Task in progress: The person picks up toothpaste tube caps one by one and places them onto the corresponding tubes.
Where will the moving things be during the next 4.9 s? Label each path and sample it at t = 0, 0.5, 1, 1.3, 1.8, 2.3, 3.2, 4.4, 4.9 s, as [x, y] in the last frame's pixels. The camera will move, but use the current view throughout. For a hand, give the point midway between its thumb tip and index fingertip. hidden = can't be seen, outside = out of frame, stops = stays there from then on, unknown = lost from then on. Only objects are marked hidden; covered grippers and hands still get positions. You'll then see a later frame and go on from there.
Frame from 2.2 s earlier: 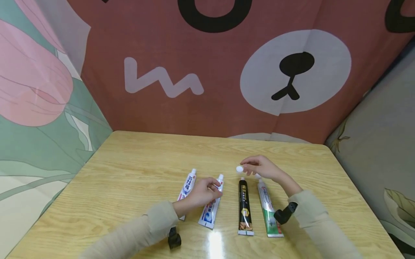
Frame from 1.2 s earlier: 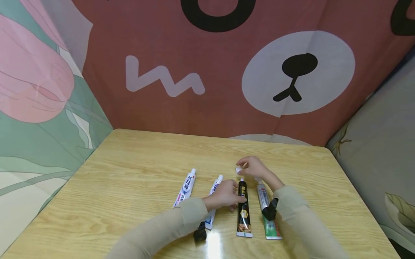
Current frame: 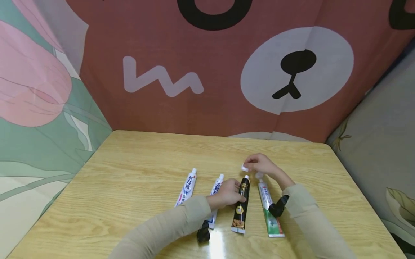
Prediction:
left hand: [246, 196] [245, 192] [245, 189] stops

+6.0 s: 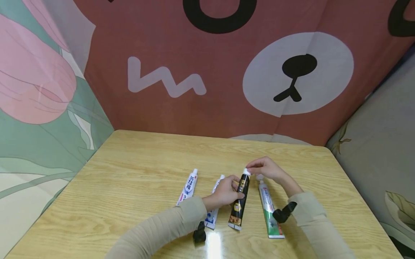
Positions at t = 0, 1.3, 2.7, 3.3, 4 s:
white toothpaste cap: [247, 171] [248, 172] [248, 171] [241, 177] [240, 176]
left hand: [245, 190] [245, 190] [244, 189] [240, 190] [259, 196]
right hand: [249, 169] [249, 169] [247, 170] [244, 173] [259, 166]

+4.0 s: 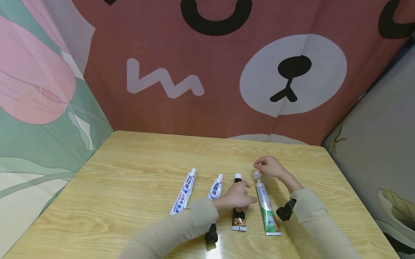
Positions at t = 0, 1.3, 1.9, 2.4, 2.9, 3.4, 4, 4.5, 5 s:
white toothpaste cap: [257, 174] [256, 175] [256, 174] [258, 175] [259, 170] [262, 167] [265, 171] stops
left hand: [256, 194] [267, 200] [267, 199] [269, 201] [270, 198] [268, 195] stops
right hand: [256, 165] [258, 174] [257, 172] [258, 173] [260, 168] [261, 165] [265, 170] stops

